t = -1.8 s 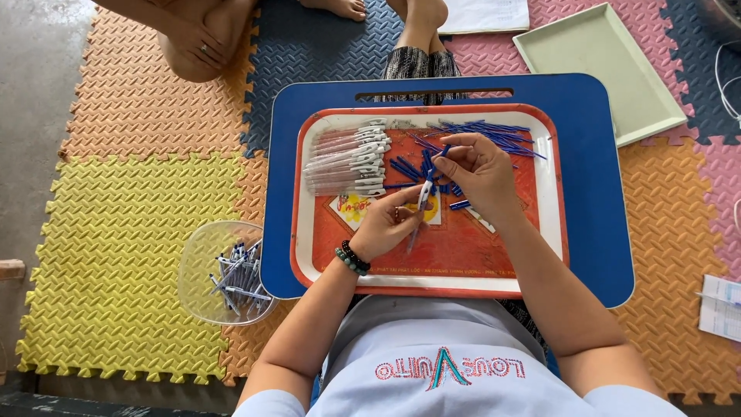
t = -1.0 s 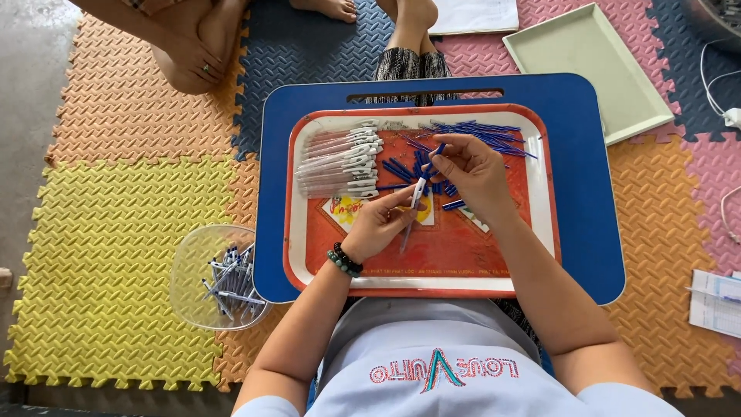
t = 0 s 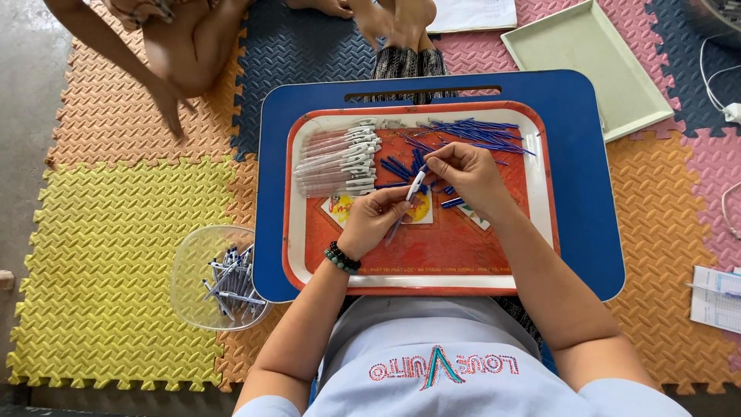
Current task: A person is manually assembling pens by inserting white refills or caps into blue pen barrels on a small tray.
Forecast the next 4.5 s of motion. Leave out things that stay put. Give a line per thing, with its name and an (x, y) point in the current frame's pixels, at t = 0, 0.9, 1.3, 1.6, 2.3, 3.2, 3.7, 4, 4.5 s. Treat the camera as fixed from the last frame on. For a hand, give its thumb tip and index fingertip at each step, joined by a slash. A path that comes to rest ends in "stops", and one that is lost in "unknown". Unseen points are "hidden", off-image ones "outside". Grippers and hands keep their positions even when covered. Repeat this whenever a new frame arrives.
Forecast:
clear pen barrel with white clip: (408, 200) (394, 192) (232, 211) hidden hidden hidden hidden hidden hidden
clear pen barrel with white clip: hidden hidden hidden hidden (343, 194) (419, 201) (418, 202) (404, 195) (401, 194)
left hand: (409, 203)/(412, 185) (394, 199)/(396, 178) (231, 224)/(229, 211) (236, 240)/(226, 227) (346, 200)/(348, 193) (419, 208)/(421, 179) (417, 209)/(418, 180) (404, 196)/(405, 168) (400, 193)/(402, 172)
right hand: (429, 160)/(428, 160) (429, 160)/(423, 154) (403, 156)/(410, 148) (410, 160)/(416, 155) (442, 184)/(435, 176) (429, 169)/(432, 158) (429, 178)/(428, 172) (487, 134)/(488, 127) (479, 154)/(480, 148)

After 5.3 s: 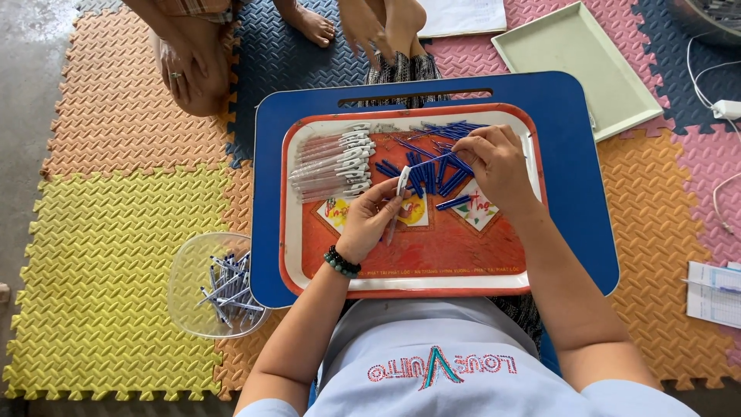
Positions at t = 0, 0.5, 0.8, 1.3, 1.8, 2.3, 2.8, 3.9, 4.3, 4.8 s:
clear pen barrel with white clip: (397, 199) (405, 200) (403, 198) (358, 187) (377, 198) (405, 212) (406, 206) (404, 197) stops
thin blue ink refill: (433, 160) (434, 162) (416, 168) hidden hidden hidden hidden hidden hidden hidden
short blue pen plunger: hidden hidden hidden (383, 230) (409, 167) (423, 162) (424, 167) (421, 171) hidden hidden
left hand: (399, 199)/(401, 178) (404, 204)/(406, 184) (403, 202)/(407, 181) (352, 182)/(340, 154) (375, 192)/(360, 153) (408, 215)/(410, 180) (410, 210)/(413, 191) (402, 203)/(402, 189) stops
right hand: (459, 149)/(455, 146) (460, 136)/(450, 137) (421, 156)/(410, 154) (381, 226)/(378, 229) (415, 180)/(411, 157) (425, 162)/(431, 142) (426, 158)/(431, 148) (425, 163)/(423, 165) (421, 169)/(420, 171) (422, 169)/(417, 166)

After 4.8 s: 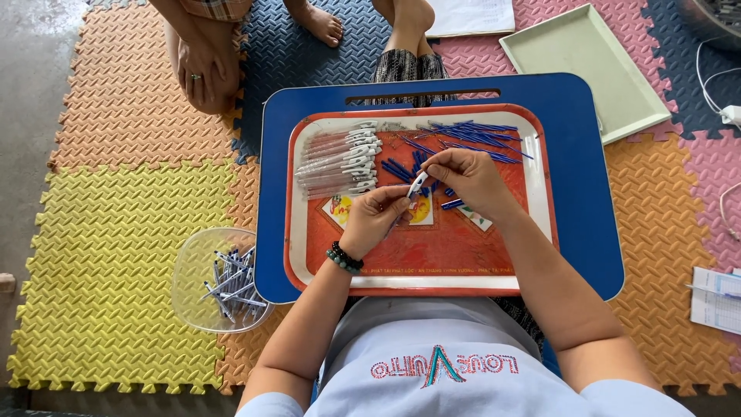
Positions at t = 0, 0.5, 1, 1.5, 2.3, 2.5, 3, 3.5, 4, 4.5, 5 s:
clear pen barrel with white clip: (411, 196) (256, 189) hidden hidden hidden hidden hidden hidden hidden hidden hidden
clear pen barrel with white clip: hidden hidden hidden hidden (345, 168) (401, 174) (416, 199) (418, 202) (419, 200) (417, 200) (402, 194)
left hand: (408, 200)/(410, 186) (260, 203)/(254, 189) (234, 252)/(227, 246) (327, 170)/(331, 157) (339, 165)/(344, 152) (401, 184)/(402, 167) (421, 211)/(418, 192) (419, 212)/(417, 193) (418, 211)/(418, 193) (416, 211)/(418, 190) (405, 199)/(403, 171)
right hand: (430, 168)/(424, 165) (452, 141)/(454, 139) (458, 143)/(468, 143) (454, 135)/(452, 133) (451, 162)/(448, 152) (447, 153)/(446, 142) (430, 167)/(436, 158) (429, 172)/(435, 162) (430, 174)/(431, 171) (437, 169)/(437, 163) (481, 160)/(480, 154)

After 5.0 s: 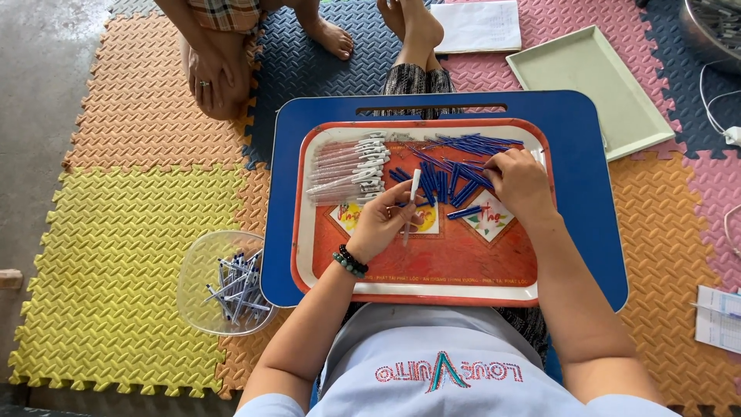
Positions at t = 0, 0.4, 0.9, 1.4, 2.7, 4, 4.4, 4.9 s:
clear pen barrel with white clip: (411, 202) (409, 208) (413, 216) (414, 212) (412, 217) (421, 224) (421, 222) (419, 218)
thin blue ink refill: (472, 166) (447, 168) (445, 180) (409, 232) hidden hidden hidden hidden
short blue pen plunger: hidden hidden hidden hidden (466, 167) (439, 182) (437, 184) (434, 187)
left hand: (413, 206)/(412, 179) (410, 209)/(413, 176) (415, 220)/(424, 189) (415, 217)/(420, 180) (414, 219)/(414, 176) (427, 230)/(434, 198) (422, 225)/(430, 196) (421, 222)/(428, 197)
right hand: (488, 171)/(488, 165) (474, 163)/(468, 160) (470, 164)/(462, 163) (478, 170)/(472, 162) (471, 174)/(471, 158) (443, 174)/(446, 167) (439, 177)/(438, 171) (436, 182)/(435, 183)

